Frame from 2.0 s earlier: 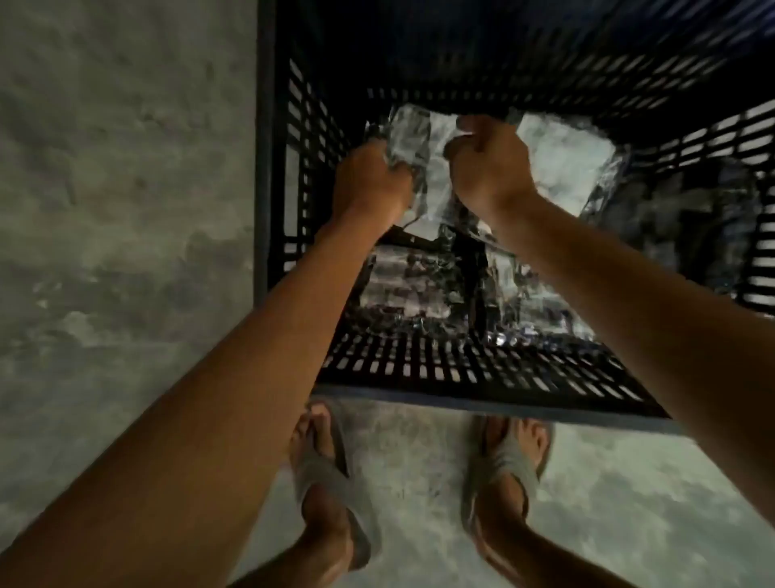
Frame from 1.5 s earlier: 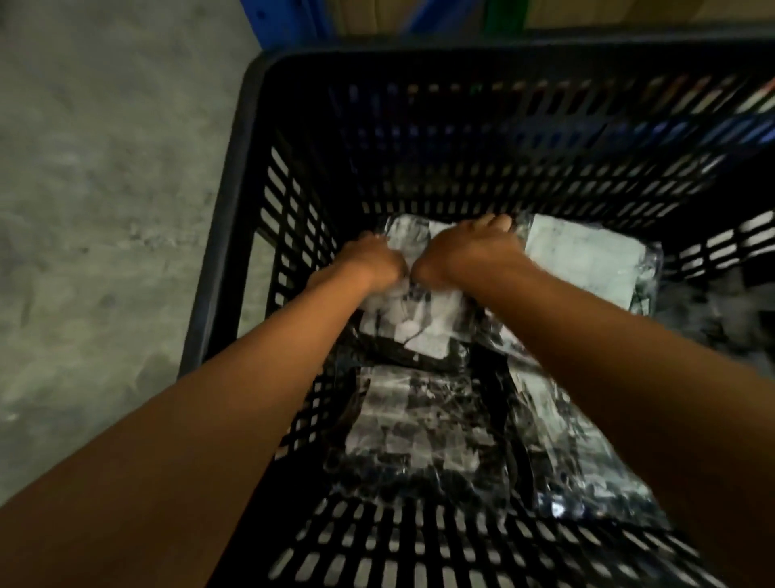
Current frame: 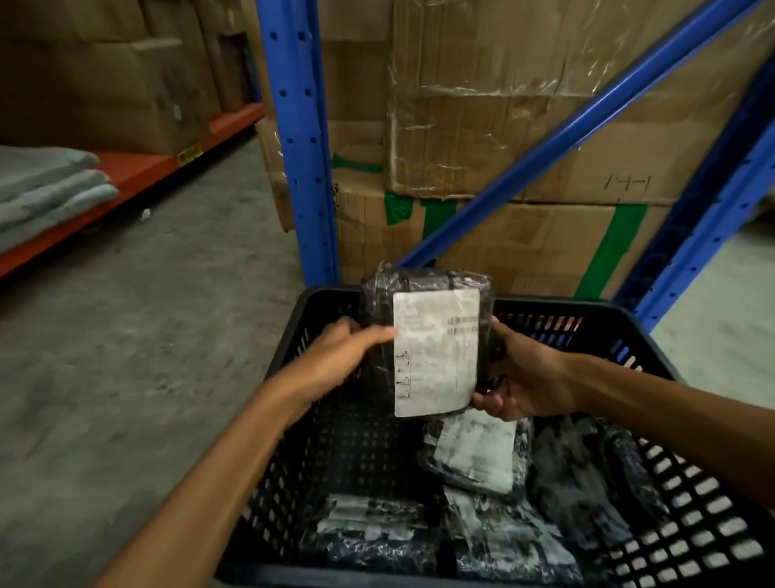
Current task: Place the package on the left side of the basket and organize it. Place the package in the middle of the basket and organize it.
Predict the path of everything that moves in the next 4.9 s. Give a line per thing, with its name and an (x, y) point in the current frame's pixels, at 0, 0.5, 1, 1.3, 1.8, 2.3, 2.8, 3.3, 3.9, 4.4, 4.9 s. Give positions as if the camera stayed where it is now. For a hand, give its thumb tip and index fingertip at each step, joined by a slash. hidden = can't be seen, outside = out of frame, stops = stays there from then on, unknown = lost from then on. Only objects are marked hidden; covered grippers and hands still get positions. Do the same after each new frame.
black wrapped package with white label: (427, 343) (387, 387) (373, 409) (371, 414) (372, 420) (374, 437) (375, 428) (374, 477) stops
black package with barcode label: (369, 533) (369, 533) (369, 533) (369, 533) (369, 533) (369, 533) (369, 533) (369, 533) (378, 521) (416, 394) (378, 378)
left hand: (387, 317)/(372, 336) (349, 345)/(339, 366) (342, 386)/(333, 376) (342, 392)/(330, 386) (345, 405)/(339, 389) (350, 438)/(334, 405) (351, 462)/(333, 399) (340, 471)/(352, 426) (319, 542)/(339, 515) (376, 351)/(383, 349) (358, 363)/(353, 348)
right hand: (482, 315)/(451, 386) (408, 382)/(418, 405) (394, 417)/(410, 414) (387, 426)/(404, 415) (380, 429)/(409, 399) (392, 446)/(416, 431) (389, 465)/(392, 400) (416, 477)/(392, 415) (424, 540)/(389, 514) (463, 315)/(429, 356) (386, 379)/(395, 352)

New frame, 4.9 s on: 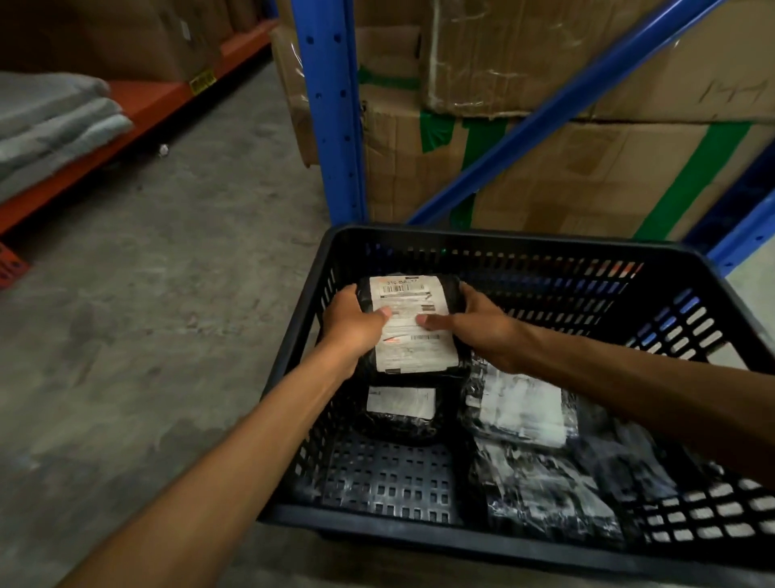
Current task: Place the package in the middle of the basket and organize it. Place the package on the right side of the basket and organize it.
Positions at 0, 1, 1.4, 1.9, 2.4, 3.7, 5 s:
black package with barcode label: (412, 325) (433, 392) stops
plastic-wrapped package with wide white label: (521, 406) (521, 406) (542, 371) (577, 326) (455, 327) (418, 336) (418, 336)
black package with pale white label: hidden hidden hidden (534, 404) (534, 404) (518, 379) (548, 333)
left hand: (388, 309)/(382, 293) (471, 431)/(495, 355) (463, 400)/(492, 349) (506, 279)/(506, 284) (399, 290)/(405, 295) (472, 416)/(485, 358) (503, 278)/(481, 291)
right hand: (418, 326)/(428, 298) (571, 447)/(547, 373) (560, 410)/(537, 378) (588, 291)/(577, 272) (473, 290)/(473, 296) (559, 412)/(536, 363) (593, 282)/(565, 304)

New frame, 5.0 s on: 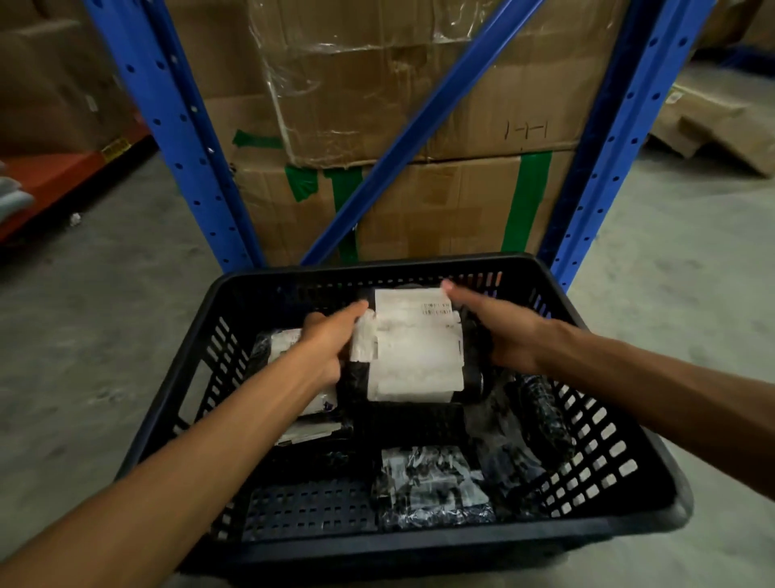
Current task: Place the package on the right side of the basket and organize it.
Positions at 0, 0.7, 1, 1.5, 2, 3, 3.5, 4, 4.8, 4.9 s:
black package with pale white label: (415, 346) (411, 391) (412, 400) (409, 442) stops
black wrapped package with worn label: (430, 487) (430, 487) (430, 487) (430, 487) (434, 487) (424, 374) (407, 376) (408, 365) stops
dark plastic package with shipping label: (518, 427) (518, 427) (518, 427) (518, 427) (518, 427) (518, 427) (518, 427) (518, 427) (493, 410) (485, 384)
left hand: (373, 303)/(364, 316) (388, 387)/(369, 370) (387, 390)/(364, 362) (375, 410)/(395, 373) (366, 495)/(396, 463) (406, 368)/(391, 369) (382, 391)/(381, 374) (498, 506)/(480, 488) (495, 435)/(465, 456) (458, 383)/(435, 421)
right hand: (443, 295)/(429, 317) (426, 380)/(438, 375) (429, 380)/(442, 372) (466, 392)/(442, 363) (502, 493)/(441, 456) (428, 343)/(445, 346) (416, 364)/(440, 364) (532, 429)/(496, 402) (520, 388)/(474, 367) (498, 342)/(465, 325)

